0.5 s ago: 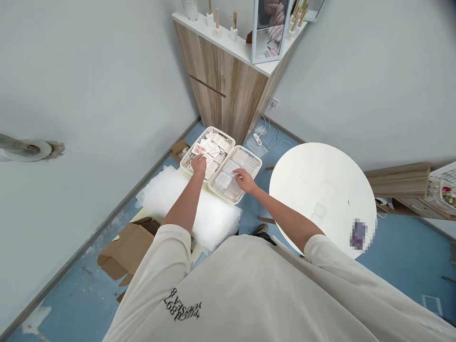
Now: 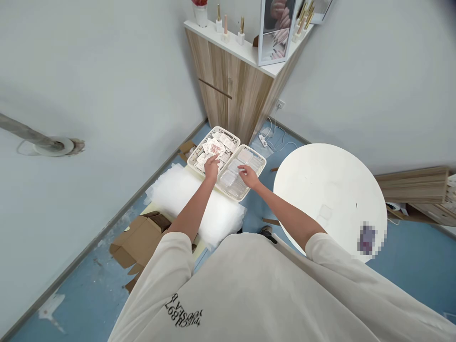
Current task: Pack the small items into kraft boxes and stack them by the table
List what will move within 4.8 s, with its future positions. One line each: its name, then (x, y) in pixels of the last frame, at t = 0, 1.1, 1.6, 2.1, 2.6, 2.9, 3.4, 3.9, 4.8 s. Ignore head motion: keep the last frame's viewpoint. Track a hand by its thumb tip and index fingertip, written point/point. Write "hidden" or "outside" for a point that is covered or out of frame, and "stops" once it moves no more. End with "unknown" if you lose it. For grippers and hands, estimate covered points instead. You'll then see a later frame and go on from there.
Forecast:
card of pink press-on nails: hidden (338, 209) (336, 228) (332, 225) (333, 223) (333, 223) (333, 223) (330, 218) (325, 215)
right hand: (241, 173)/(238, 168) (335, 210)/(335, 207) (334, 229)/(332, 228) (330, 229)/(326, 225) (334, 223)/(331, 216) (334, 221)/(331, 212) (336, 219)/(334, 211) (337, 222)/(336, 213) (321, 237)/(323, 222)

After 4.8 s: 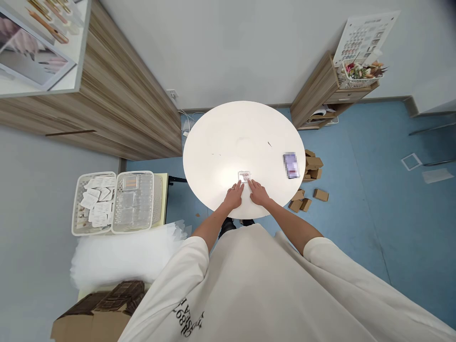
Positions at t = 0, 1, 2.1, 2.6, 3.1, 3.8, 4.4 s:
left hand: (242, 199)/(246, 186) (242, 201)/(246, 186) (234, 202)/(236, 187) (205, 220)/(201, 206) (172, 264)/(169, 249) (164, 273)/(159, 256) (171, 287)/(171, 269)
right hand: (252, 195)/(249, 181) (253, 197)/(248, 181) (251, 195)/(248, 181) (226, 204)/(220, 195) (186, 247)/(183, 236) (173, 260)/(171, 250) (167, 250)/(163, 243)

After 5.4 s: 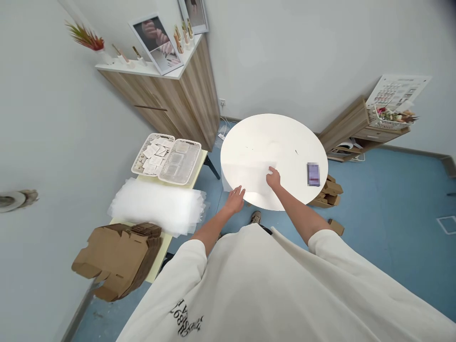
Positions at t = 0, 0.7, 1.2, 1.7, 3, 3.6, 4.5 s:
card of pink press-on nails: (270, 169) (270, 169) (270, 169) (270, 169) (293, 165) (278, 177) (278, 181)
small clear plastic case: (270, 169) (270, 169) (270, 169) (270, 169) (293, 165) (278, 177) (277, 181)
bubble wrap sheet: (248, 178) (274, 182) (270, 177) (277, 175) (284, 161) (279, 172) (279, 172)
left hand: (243, 200)/(245, 190) (258, 194)/(260, 187) (254, 194)/(256, 188) (261, 179)/(263, 173) (295, 171)/(290, 164) (277, 184)/(276, 174) (274, 186)/(276, 176)
right hand: (269, 176)/(270, 168) (285, 189)/(286, 190) (278, 193)/(274, 184) (282, 188)/(283, 178) (276, 190)/(276, 181) (285, 195)/(285, 186) (276, 201)/(276, 193)

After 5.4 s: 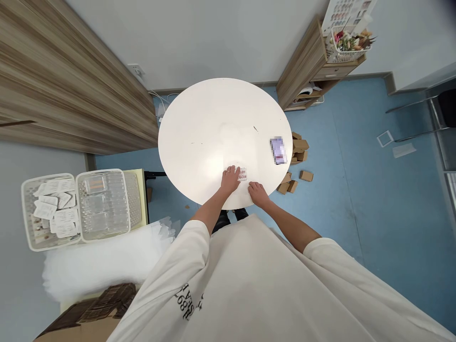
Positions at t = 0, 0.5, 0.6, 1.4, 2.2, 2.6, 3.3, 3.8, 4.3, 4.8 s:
bubble wrap sheet: (239, 165) (239, 167) (239, 167) (238, 168) (241, 168) (242, 167) (235, 181) (232, 182) (230, 170) (232, 169)
left hand: (239, 181)/(240, 168) (238, 182)/(238, 168) (238, 181)/(238, 167) (237, 182)/(236, 175) (233, 175)/(237, 171) (236, 181)/(242, 173) (234, 195)/(236, 186) (231, 191)/(232, 186) (228, 183)/(230, 171) (229, 185)/(231, 172)
right hand: (252, 193)/(248, 191) (250, 195)/(248, 191) (250, 194)/(248, 191) (250, 189)/(248, 188) (254, 172)/(253, 175) (253, 171)/(253, 172) (243, 193)/(237, 189) (240, 188)/(236, 186) (235, 177)/(231, 170) (240, 183)/(240, 170)

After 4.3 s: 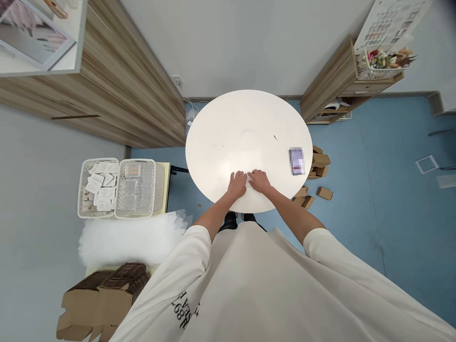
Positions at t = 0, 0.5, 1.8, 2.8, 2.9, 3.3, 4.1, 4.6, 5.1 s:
bubble wrap sheet: (247, 174) (249, 173) (248, 170) (241, 170) (243, 169) (245, 168) (245, 170) (243, 183) (240, 177)
left hand: (243, 186)/(247, 175) (243, 189)/(247, 176) (243, 185)/(245, 172) (240, 184)/(236, 182) (243, 185)/(239, 182) (245, 184)/(245, 181) (243, 190)/(249, 182) (243, 200)/(245, 192) (239, 189)/(236, 182)
right hand: (251, 181)/(248, 175) (254, 187)/(256, 175) (250, 184)/(249, 180) (248, 187)/(246, 180) (248, 187)/(246, 179) (249, 187)/(248, 177) (255, 192)/(247, 182) (251, 197)/(245, 191) (245, 184)/(243, 180)

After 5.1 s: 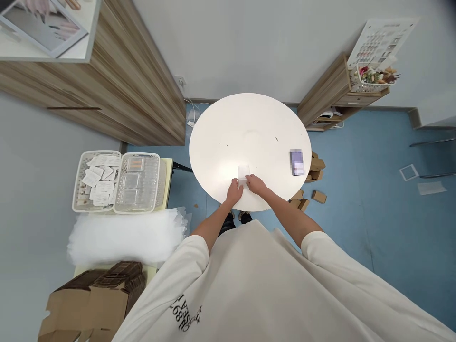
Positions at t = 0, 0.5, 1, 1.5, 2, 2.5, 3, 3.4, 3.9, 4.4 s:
bubble wrap sheet: (243, 176) (244, 177) (241, 177) (221, 167) stops
left hand: (242, 186)/(239, 180) (241, 192)/(240, 179) (239, 193)/(238, 180) (220, 182)/(218, 169) (217, 183)/(216, 169) (220, 201)/(216, 187) (218, 238)/(211, 224) (171, 282)/(159, 270) (120, 329)/(109, 324) (115, 331)/(116, 320)
right hand: (248, 182)/(246, 179) (249, 186)/(246, 180) (245, 187)/(242, 179) (227, 179)/(224, 167) (228, 183)/(228, 171) (240, 198)/(238, 187) (235, 226)/(231, 215) (188, 260)/(181, 249) (135, 306)/(125, 298) (119, 317)/(110, 311)

